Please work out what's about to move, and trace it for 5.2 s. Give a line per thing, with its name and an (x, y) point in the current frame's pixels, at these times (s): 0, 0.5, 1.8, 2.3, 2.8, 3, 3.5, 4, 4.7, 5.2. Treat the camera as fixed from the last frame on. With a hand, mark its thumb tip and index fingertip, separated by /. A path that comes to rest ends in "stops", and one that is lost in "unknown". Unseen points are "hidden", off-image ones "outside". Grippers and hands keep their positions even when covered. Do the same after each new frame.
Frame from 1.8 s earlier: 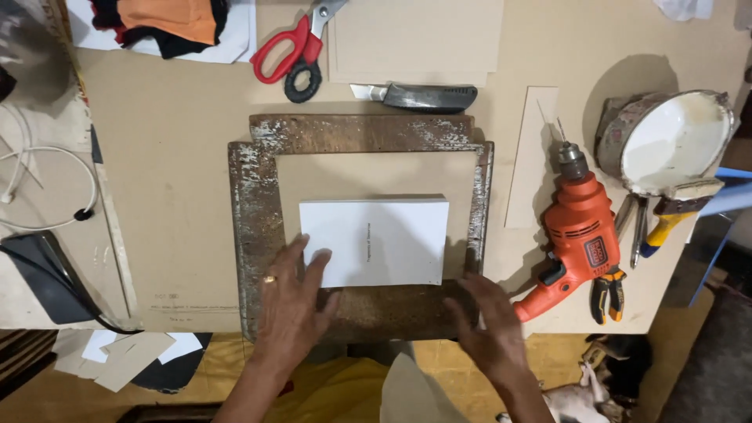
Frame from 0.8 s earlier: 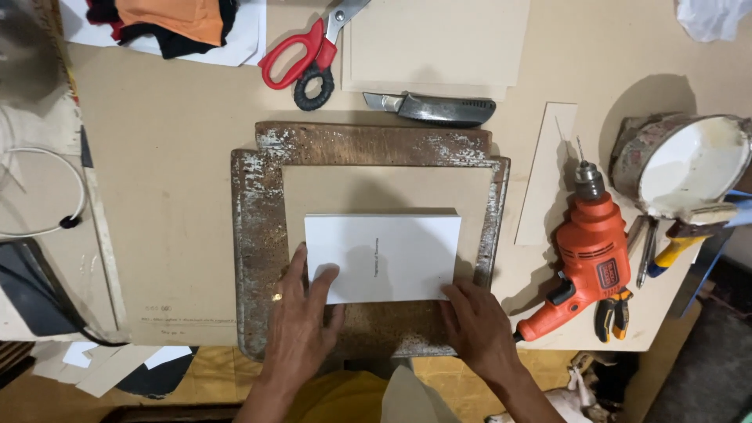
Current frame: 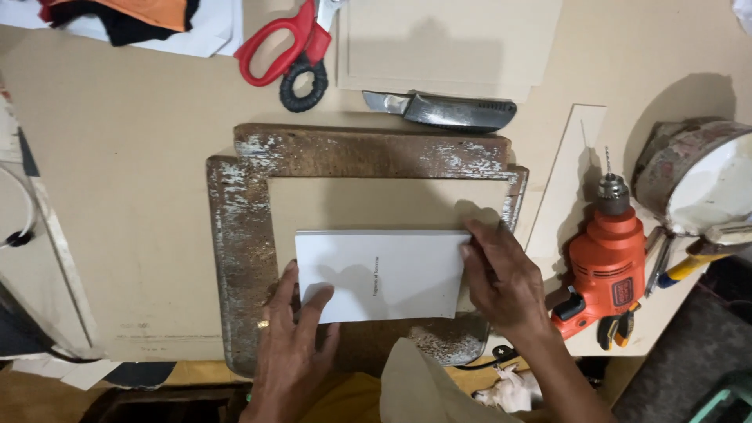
orange electric drill: (609, 261) (609, 261) (609, 261) (609, 261) (609, 261) (609, 261) (609, 261) (609, 261) (615, 271) (630, 399)
left hand: (334, 327)/(332, 291) (325, 306)/(301, 264) (310, 330)/(318, 290) (302, 263)/(297, 225) (314, 256)/(313, 229) (315, 257)/(312, 230) (313, 260)/(319, 233) (385, 294)/(381, 262) (384, 319)/(381, 257) (357, 325)/(382, 245)
right hand: (467, 254)/(469, 224) (458, 251)/(456, 232) (459, 249)/(461, 226) (458, 248)/(457, 228) (465, 248)/(468, 226) (464, 248)/(469, 224) (462, 247)/(463, 231) (461, 240)/(464, 219) (617, 321)/(596, 290) outside/(605, 416)

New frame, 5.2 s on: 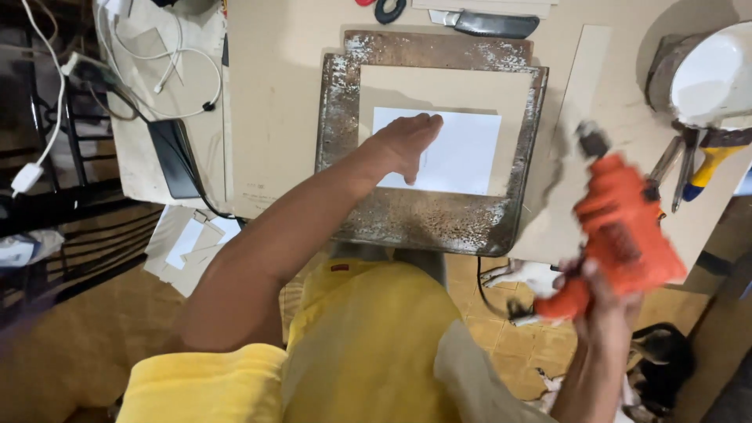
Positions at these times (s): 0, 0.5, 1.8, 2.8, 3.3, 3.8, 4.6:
orange electric drill: (623, 223) (507, 310) (481, 283) (484, 281) (486, 273) (487, 263) (489, 267)
left hand: (411, 188)/(434, 130) (404, 187)/(432, 135) (404, 185)/(433, 131) (446, 184)/(440, 121) stops
right hand: (588, 263)/(604, 244) (485, 348)/(514, 344) (465, 326)/(509, 299) (471, 323)/(516, 290) (474, 318)/(525, 275) (475, 312)/(528, 269) (476, 312)/(530, 277)

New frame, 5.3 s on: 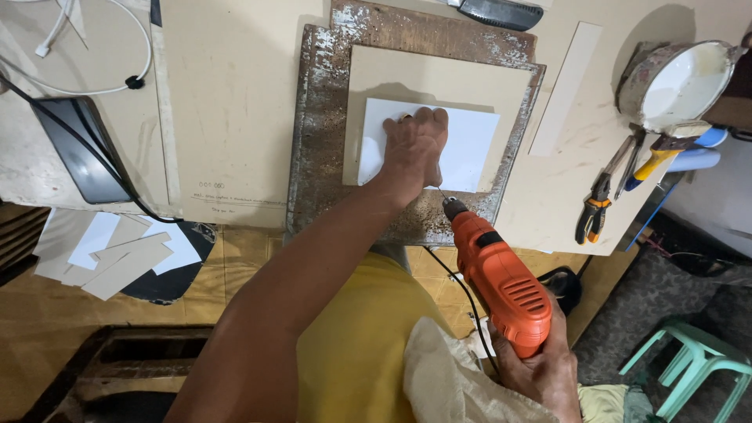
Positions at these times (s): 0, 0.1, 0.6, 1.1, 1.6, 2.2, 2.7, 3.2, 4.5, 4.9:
orange electric drill: (499, 278) (499, 278) (500, 273) (495, 264) (491, 262) (488, 256) (500, 276) (468, 303) (452, 288) (454, 288)
left hand: (438, 185)/(437, 116) (436, 185)/(436, 118) (432, 180)/(434, 124) (427, 173)/(434, 130) (424, 171)/(433, 131) (431, 179)/(433, 134) (436, 184)/(436, 134) (408, 162)/(429, 141) (409, 153)/(432, 126) (407, 156)/(433, 125)
right hand: (495, 328)/(538, 287) (496, 328)/(539, 287) (498, 330)/(540, 276) (497, 316)/(534, 262) (487, 305)/(526, 256) (495, 309)/(518, 254) (506, 339)/(544, 278) (465, 361)/(500, 308) (448, 343)/(489, 293) (449, 341)/(489, 292)

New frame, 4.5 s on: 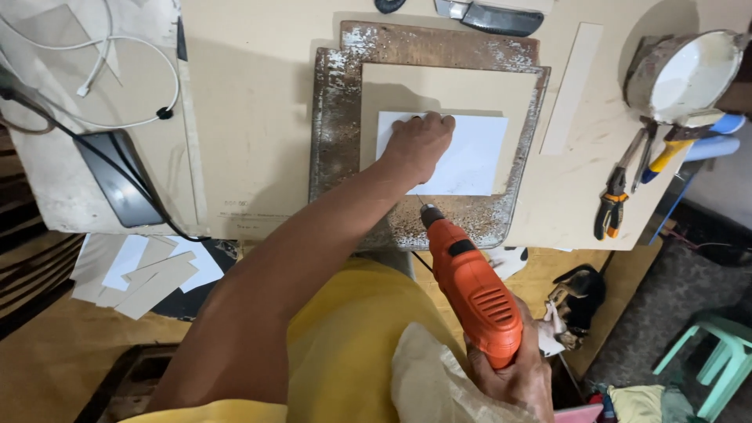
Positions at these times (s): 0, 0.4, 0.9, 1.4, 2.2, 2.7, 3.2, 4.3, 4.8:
orange electric drill: (472, 289) (473, 289) (473, 285) (470, 280) (460, 267) (457, 260) (457, 265) (612, 163) (608, 171)
left hand: (420, 160)/(441, 133) (419, 164)/(442, 132) (419, 165)/(442, 129) (420, 167)/(442, 130) (421, 153)/(444, 137) (421, 161)/(444, 137) (431, 146)/(443, 139) (418, 178)/(365, 154) (426, 176)/(379, 155)
right hand: (472, 343)/(509, 292) (473, 341)/(509, 290) (472, 337)/(507, 285) (471, 337)/(513, 284) (467, 324)/(497, 268) (463, 318)/(495, 262) (467, 324)/(502, 266) (604, 179)/(574, 183) (506, 180)/(510, 164)

